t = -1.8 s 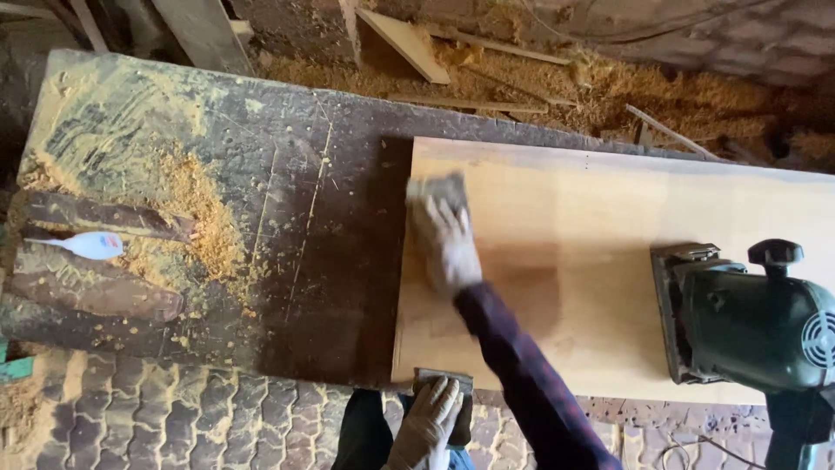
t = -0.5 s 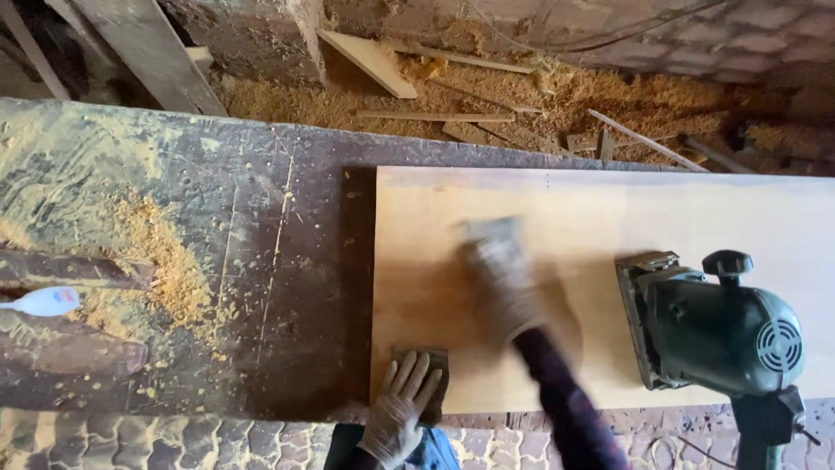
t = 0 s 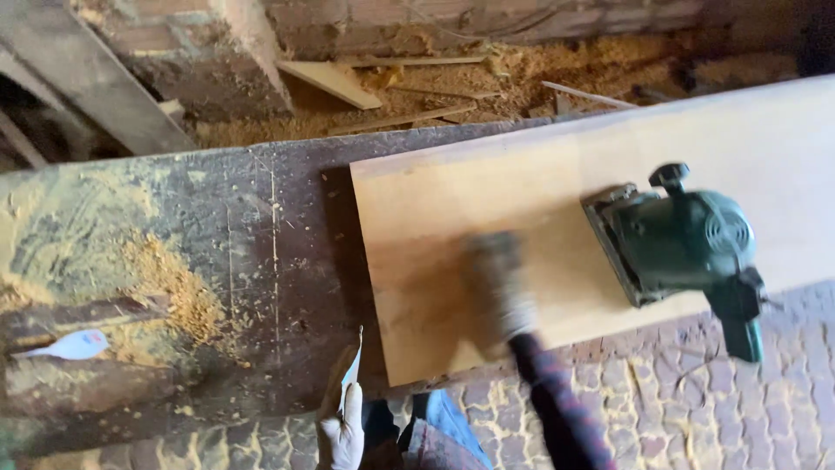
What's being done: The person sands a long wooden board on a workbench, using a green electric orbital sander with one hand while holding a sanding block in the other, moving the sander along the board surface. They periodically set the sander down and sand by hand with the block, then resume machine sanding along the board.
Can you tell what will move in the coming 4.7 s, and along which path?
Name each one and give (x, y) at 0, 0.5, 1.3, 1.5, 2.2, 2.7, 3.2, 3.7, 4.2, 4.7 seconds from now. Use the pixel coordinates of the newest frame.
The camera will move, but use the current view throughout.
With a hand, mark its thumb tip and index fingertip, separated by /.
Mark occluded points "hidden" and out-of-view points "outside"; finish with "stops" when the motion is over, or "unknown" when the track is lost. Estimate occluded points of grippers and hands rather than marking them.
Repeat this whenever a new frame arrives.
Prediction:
green electric orbital sander: (678, 245) (678, 245) (636, 258) (639, 266) (636, 273) (584, 246) (473, 236) (439, 232) (430, 293) (408, 362)
metal scraper with blue grip and putty smear: (493, 252) (367, 372) (616, 167) (715, 145) (675, 180) (577, 148) (435, 130) (394, 113) (419, 171) (414, 250)
metal scraper with blue grip: (351, 369) (332, 384) (619, 222) (688, 191) hidden hidden hidden hidden hidden hidden
left hand: (352, 387)/(346, 360) (342, 392)/(343, 370) (609, 177)/(610, 190) (706, 153)/(691, 166) (664, 198)/(646, 197) (571, 169)/(559, 165) (426, 152)/(425, 155) (394, 135)/(387, 136) (412, 195)/(403, 199) (411, 270)/(406, 257)
right hand: (451, 321)/(425, 295) (362, 413)/(357, 387) (742, 324)/(713, 318) (747, 331)/(719, 320) (711, 312)/(732, 271) (647, 287)/(667, 251) (518, 283)/(546, 248) (462, 292)/(489, 269) (433, 380)/(459, 359) (433, 458)/(462, 419)

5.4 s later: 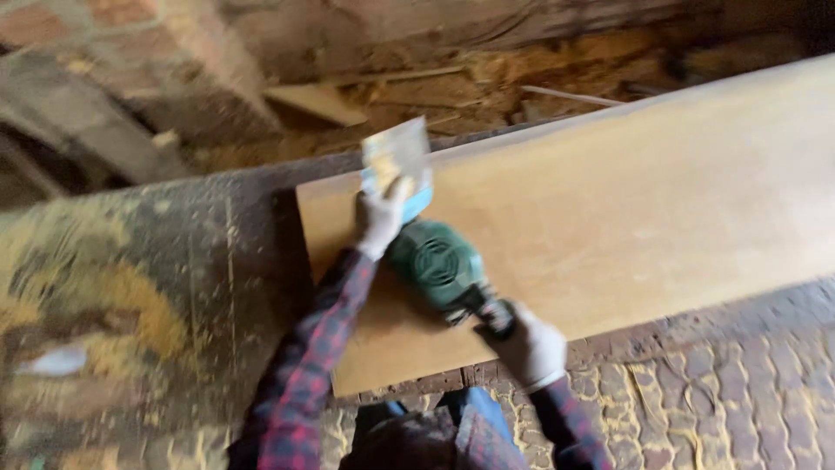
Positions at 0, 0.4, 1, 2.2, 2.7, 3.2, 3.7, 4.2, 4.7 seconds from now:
green electric orbital sander: (436, 266) (566, 233) (563, 267) (710, 261) (752, 278) (642, 290) (526, 315) (382, 362) (369, 393)
metal scraper with blue grip and putty smear: (398, 159) (502, 149) (503, 198) (654, 192) (709, 222) (581, 240) (454, 272) (284, 315) (265, 349)
metal scraper with blue grip: hidden hidden hidden (646, 179) (697, 211) (570, 230) (441, 261) (265, 300) hidden
left hand: (405, 177)/(401, 170) (506, 170)/(506, 188) (514, 215)/(513, 224) (659, 213)/(646, 226) (701, 257)/(684, 258) (582, 270)/(579, 267) (457, 299)/(454, 293) (302, 338)/(307, 349) (290, 361)/(281, 359)
right hand: (475, 328)/(501, 303) (620, 272)/(647, 252) (619, 295)/(631, 265) unknown

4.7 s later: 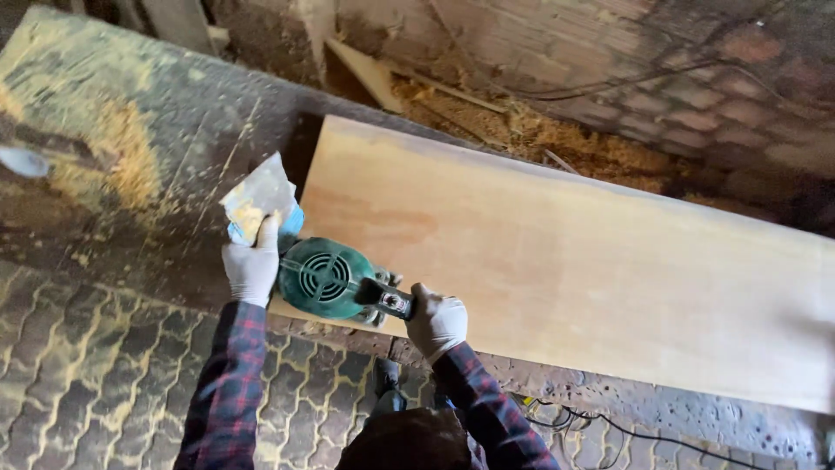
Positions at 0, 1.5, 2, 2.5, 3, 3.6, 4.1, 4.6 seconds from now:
green electric orbital sander: (326, 279) (698, 245) (641, 206) (523, 178) (412, 112) (385, 119) (448, 131) (566, 171)
metal scraper with blue grip and putty smear: (261, 198) (698, 166) (627, 127) (506, 100) (387, 22) (351, 29) (416, 35) (549, 82)
metal scraper with blue grip: hidden hidden hidden hidden outside (352, 2) (455, 40) (543, 73)
left hand: (276, 217)/(267, 216) (672, 194)/(656, 203) (616, 151)/(604, 166) (494, 122)/(488, 129) (378, 45)/(362, 81) (346, 53)/(334, 84) (411, 64)/(397, 100) (540, 108)/(528, 129)

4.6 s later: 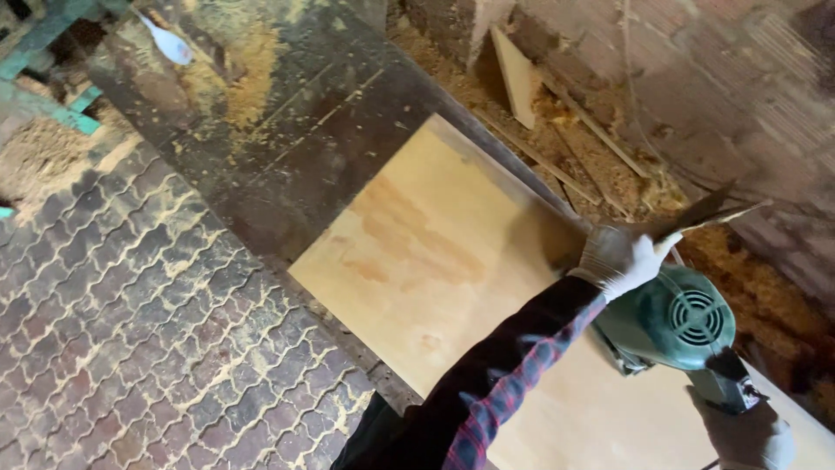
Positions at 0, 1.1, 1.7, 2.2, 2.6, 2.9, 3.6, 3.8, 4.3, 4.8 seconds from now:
green electric orbital sander: (672, 320) (642, 337) (499, 288) (632, 394) outside outside (627, 415) (568, 351) (503, 293) (488, 298)
metal scraper with blue grip and putty smear: (705, 221) (660, 260) (477, 194) (640, 295) (751, 439) outside (668, 344) (582, 269) (510, 202) (487, 209)
metal scraper with blue grip: (702, 206) hidden hidden hidden hidden outside (674, 334) hidden hidden hidden
left hand: (674, 245)/(646, 258) (654, 265)/(634, 272) (475, 218)/(467, 207) (631, 318)/(614, 306) (766, 446)/(726, 436) outside (642, 357)/(641, 345) (572, 283)/(553, 280) (496, 220)/(480, 218) (476, 227)/(469, 217)
right hand: (720, 394)/(753, 391) (664, 401)/(698, 391) (574, 352)/(580, 341) outside outside outside outside/(680, 468) (601, 416)/(632, 406) (537, 363)/(565, 347) (528, 367)/(552, 345)

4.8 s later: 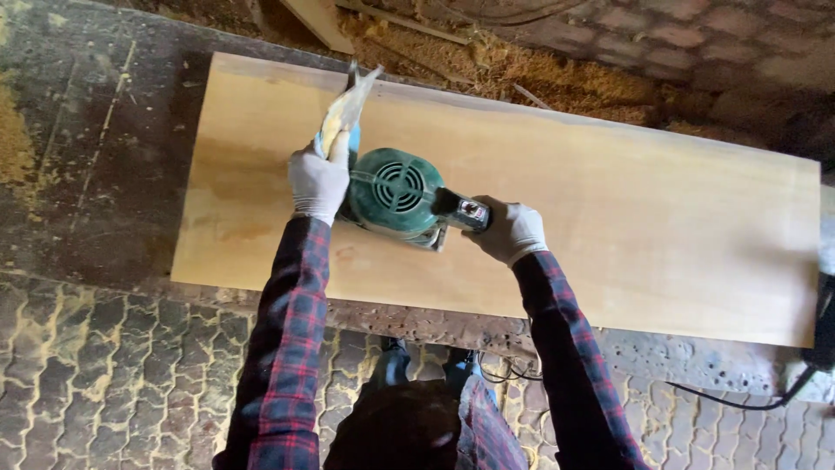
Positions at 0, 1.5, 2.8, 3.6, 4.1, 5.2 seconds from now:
green electric orbital sander: (395, 193) (686, 291) (453, 220) (368, 223) (487, 247) (668, 314)
metal scraper with blue grip and putty smear: (346, 111) (683, 228) (405, 141) (307, 137) (447, 172) (692, 263)
metal scraper with blue grip: hidden hidden hidden (303, 107) (455, 140) (688, 246)
left hand: (345, 131)/(336, 130) (661, 258)/(642, 269) (405, 157)/(394, 180) (309, 161)/(304, 169) (448, 185)/(442, 177) (665, 286)/(661, 265)
right hand: (462, 232)/(471, 203) (726, 318)/(737, 296) (508, 261)/(526, 233) (436, 253)/(446, 227) (538, 279)/(553, 254) (723, 322)/(734, 298)

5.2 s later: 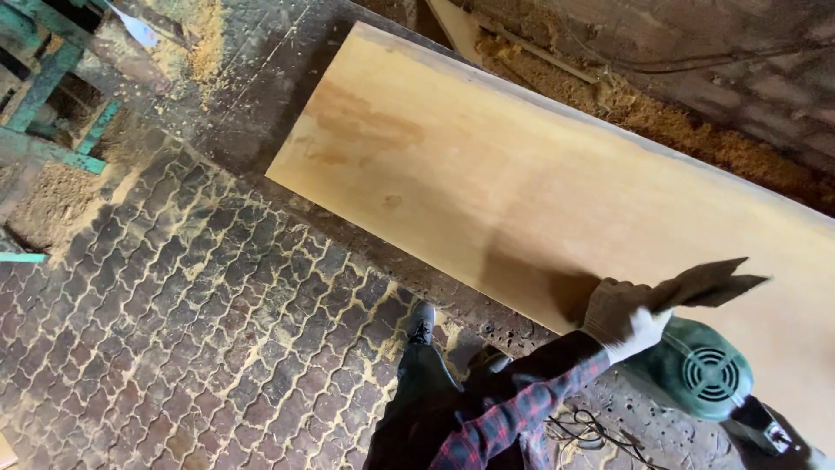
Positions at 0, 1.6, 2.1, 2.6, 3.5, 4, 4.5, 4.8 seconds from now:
green electric orbital sander: (691, 369) (267, 166) (359, 169) (489, 239) (723, 319) (765, 289) (685, 237) (719, 252)
metal scraper with blue grip and putty smear: (707, 291) hidden (358, 93) (500, 132) (796, 245) (826, 195) (712, 142) (761, 156)
right hand: (775, 424)/(798, 402) (319, 206)/(333, 186) (418, 242)/(438, 225) (525, 324)/(541, 317) (712, 397)/(762, 404) (749, 383)/(823, 370) (689, 329)/(734, 299) (719, 342)/(780, 316)

